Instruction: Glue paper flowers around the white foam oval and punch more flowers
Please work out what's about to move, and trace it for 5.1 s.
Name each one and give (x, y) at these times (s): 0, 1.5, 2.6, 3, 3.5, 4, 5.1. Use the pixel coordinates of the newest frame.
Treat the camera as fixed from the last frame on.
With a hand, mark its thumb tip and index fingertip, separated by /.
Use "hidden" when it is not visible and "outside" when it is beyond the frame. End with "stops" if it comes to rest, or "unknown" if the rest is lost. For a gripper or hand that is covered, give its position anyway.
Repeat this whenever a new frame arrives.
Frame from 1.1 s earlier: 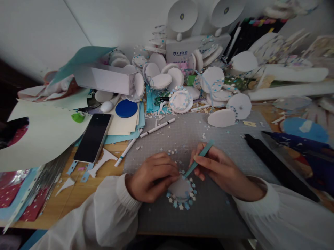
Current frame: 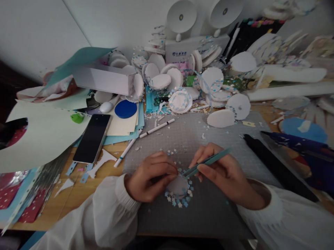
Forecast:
teal tweezers: (206, 162) (210, 165) (208, 159) (206, 161) (205, 162) (202, 163) (212, 171)
white foam oval with blue and white paper flowers: (178, 188) (174, 184) (180, 184) (173, 184) (172, 183) (171, 185) (178, 189)
left hand: (175, 178)/(180, 182) (181, 176)/(177, 179) (178, 169)/(182, 182) (179, 172)/(178, 184) (181, 173)/(179, 183) (184, 180)/(179, 185) (184, 189)/(188, 184)
right hand: (199, 164)/(202, 169) (201, 171)/(201, 170) (204, 161)/(204, 162) (200, 164)/(202, 165) (200, 165)/(201, 165) (199, 165)/(199, 166) (190, 188)/(192, 184)

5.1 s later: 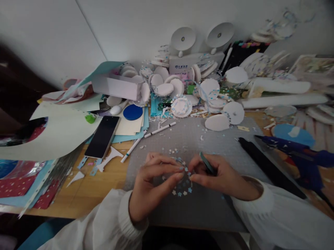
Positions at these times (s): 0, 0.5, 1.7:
teal tweezers: (207, 163) (214, 163) (233, 157)
left hand: (182, 176)/(186, 173) (183, 212)/(182, 160) (183, 206)/(180, 164)
right hand: (188, 177)/(190, 176) (194, 179)/(198, 180) (225, 135)/(209, 152)

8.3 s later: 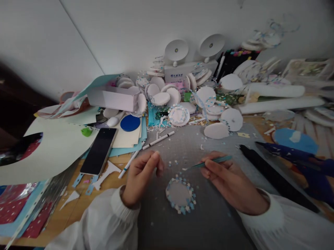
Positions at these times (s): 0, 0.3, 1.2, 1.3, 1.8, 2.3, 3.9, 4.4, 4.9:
teal tweezers: (209, 162) (202, 160) (196, 155) (197, 157) (199, 160) (199, 159) (151, 185) (158, 190) (157, 190)
blue hot glue gun: (304, 165) (304, 165) (304, 165) (304, 165) (304, 165) (304, 165) (310, 161) (278, 140) (214, 157)
tiny white paper flower: (184, 169) (177, 167) (174, 162) (175, 161) (176, 165) (177, 164) hidden (169, 162) (171, 163)
left hand: (159, 156)/(161, 172) (177, 172)/(178, 167) (175, 163)/(176, 168) (176, 164)/(176, 168) (176, 167)/(178, 170) (176, 168)/(177, 172) (158, 162)/(155, 176) (172, 169)/(164, 186) (171, 170)/(163, 188)
right hand: (207, 161)/(207, 161) (197, 160)/(196, 162) (194, 154)/(201, 155) (194, 155)/(202, 156) (194, 160)/(203, 161) (195, 156)/(205, 160) (302, 171)/(314, 177) (248, 150)/(269, 155) (208, 162)/(215, 166)

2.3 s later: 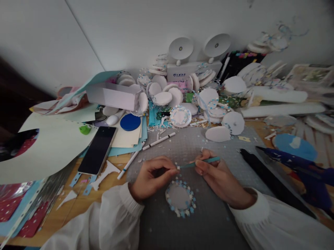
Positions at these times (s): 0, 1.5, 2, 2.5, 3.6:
teal tweezers: (200, 162) (151, 188) (158, 194) stops
blue hot glue gun: (304, 171) (309, 167) (282, 148) (215, 161) (212, 160)
tiny white paper flower: (178, 167) hidden (171, 165) (172, 166) (173, 167)
left hand: (177, 172)/(178, 175) (159, 165)/(156, 179) (173, 173)/(165, 189) (172, 174)/(163, 191) (173, 175)/(159, 190)
right hand: (197, 160)/(206, 164) (300, 178)/(312, 184) (250, 156)/(271, 162) (209, 166)/(216, 170) (208, 166)/(214, 169)

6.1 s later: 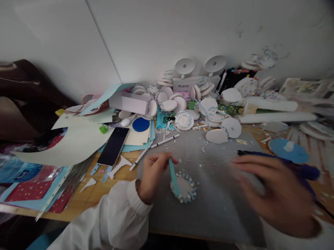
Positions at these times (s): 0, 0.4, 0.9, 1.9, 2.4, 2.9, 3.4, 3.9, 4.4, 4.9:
teal tweezers: (173, 175) (187, 166) (202, 156) (198, 159) (198, 159) (196, 160) (197, 161) (199, 155) (214, 147) (239, 185)
tiny white paper flower: hidden hidden (186, 169) (185, 174) (185, 175) (185, 176) (186, 177) (186, 178) hidden hidden
left hand: (171, 152)/(176, 164) (182, 156)/(182, 171) (196, 208)/(190, 174) (194, 209)/(191, 175) (193, 209)/(192, 175) (193, 209)/(191, 174) (192, 207)/(191, 173) (190, 207)/(191, 175) (191, 213)/(189, 164) (188, 200)/(189, 174)

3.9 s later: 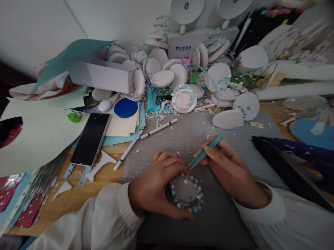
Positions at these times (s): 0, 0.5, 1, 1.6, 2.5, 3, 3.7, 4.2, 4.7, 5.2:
teal tweezers: (206, 151) (230, 140) (281, 212) outside outside (330, 232) (276, 90) outside hidden (290, 187)
white foam oval with blue and white paper flowers: (186, 192) (190, 205) (193, 206) hidden hidden (177, 231) (178, 229) (178, 229) (173, 186) (171, 171)
white foam disc with center hole: (246, 106) (246, 106) (246, 106) (246, 106) (246, 106) (246, 106) (256, 97) (198, 243) outside (238, 185)
left hand: (192, 221)/(193, 177) (194, 233)/(190, 165) (189, 209)/(191, 176) outside/(190, 197) outside/(197, 214) (185, 235)/(174, 177) (165, 212)/(158, 165) unknown
right hand: (207, 148)/(204, 149) (234, 137)/(233, 138) (244, 209)/(239, 204) outside outside (272, 194)/(258, 178) (267, 95)/(270, 96) (220, 231)/(217, 226) outside (251, 182)/(246, 181)

